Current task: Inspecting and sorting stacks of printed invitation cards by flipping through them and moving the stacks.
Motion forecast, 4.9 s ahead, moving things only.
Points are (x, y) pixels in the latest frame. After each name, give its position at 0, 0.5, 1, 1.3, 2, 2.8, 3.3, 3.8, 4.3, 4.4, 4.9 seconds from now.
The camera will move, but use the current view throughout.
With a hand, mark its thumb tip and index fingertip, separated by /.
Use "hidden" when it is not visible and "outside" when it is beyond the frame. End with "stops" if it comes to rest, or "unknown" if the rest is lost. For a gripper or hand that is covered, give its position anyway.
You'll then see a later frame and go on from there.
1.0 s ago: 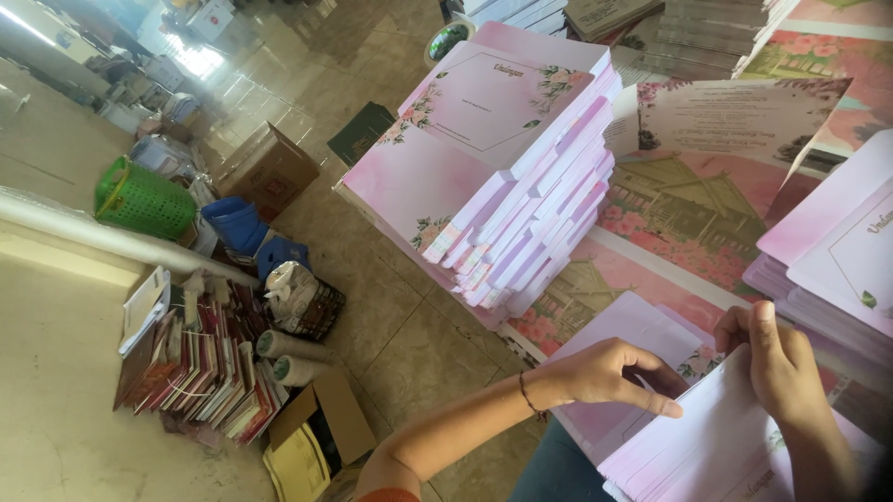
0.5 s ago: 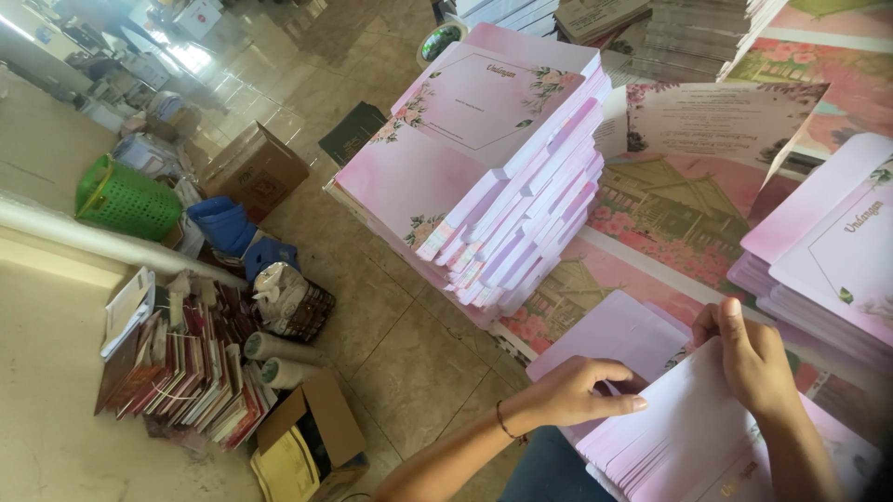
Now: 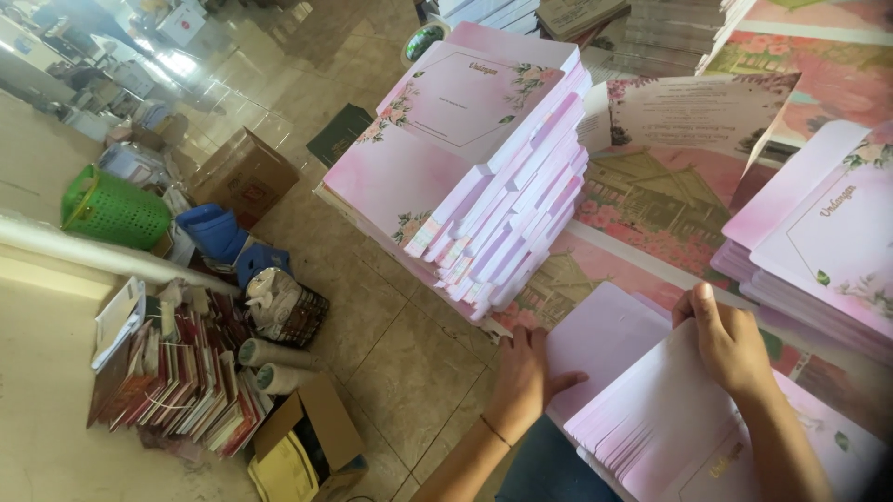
stack of pink floral invitation cards: (691, 425) (688, 422) (685, 424) (700, 428) (765, 491) outside (750, 462) (745, 442) (741, 445) (745, 444) (752, 451)
left hand: (589, 375)/(541, 342) (556, 361)/(547, 333) (588, 400)/(569, 369) (590, 405)/(585, 357) (578, 391)/(567, 385) (590, 376)/(604, 350) (630, 362)/(638, 337) (628, 365)/(641, 346) (618, 345)/(639, 315) (598, 333)/(633, 277) (630, 364)/(642, 343)
right hand: (703, 281)/(678, 335) (688, 285)/(670, 331) (668, 293)/(696, 343) (661, 299)/(687, 348) (700, 316)/(711, 353) (715, 293)/(687, 315) (737, 285)/(697, 318) (738, 286)/(695, 327) (723, 285)/(682, 313) (703, 283)/(669, 293) (733, 284)/(681, 313)

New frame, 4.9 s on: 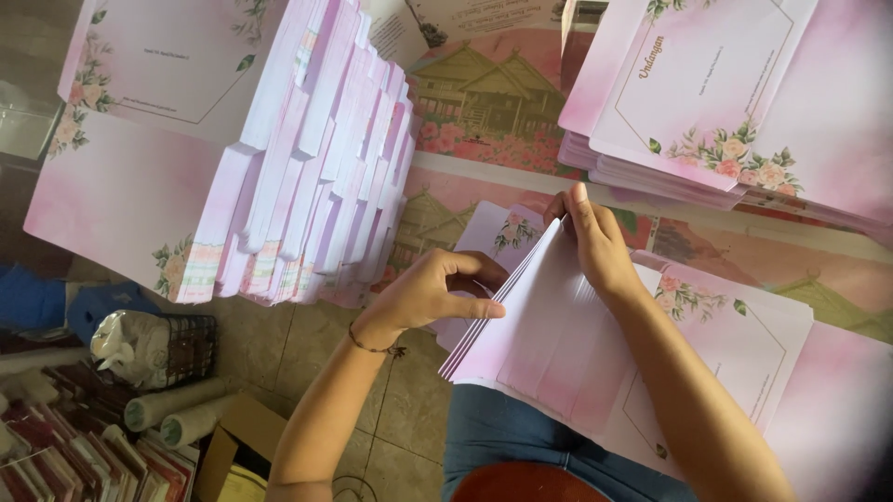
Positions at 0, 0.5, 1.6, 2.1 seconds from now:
left hand: (506, 318)/(513, 286) (499, 312)/(508, 285) (491, 298)/(499, 262) (506, 313)/(510, 284)

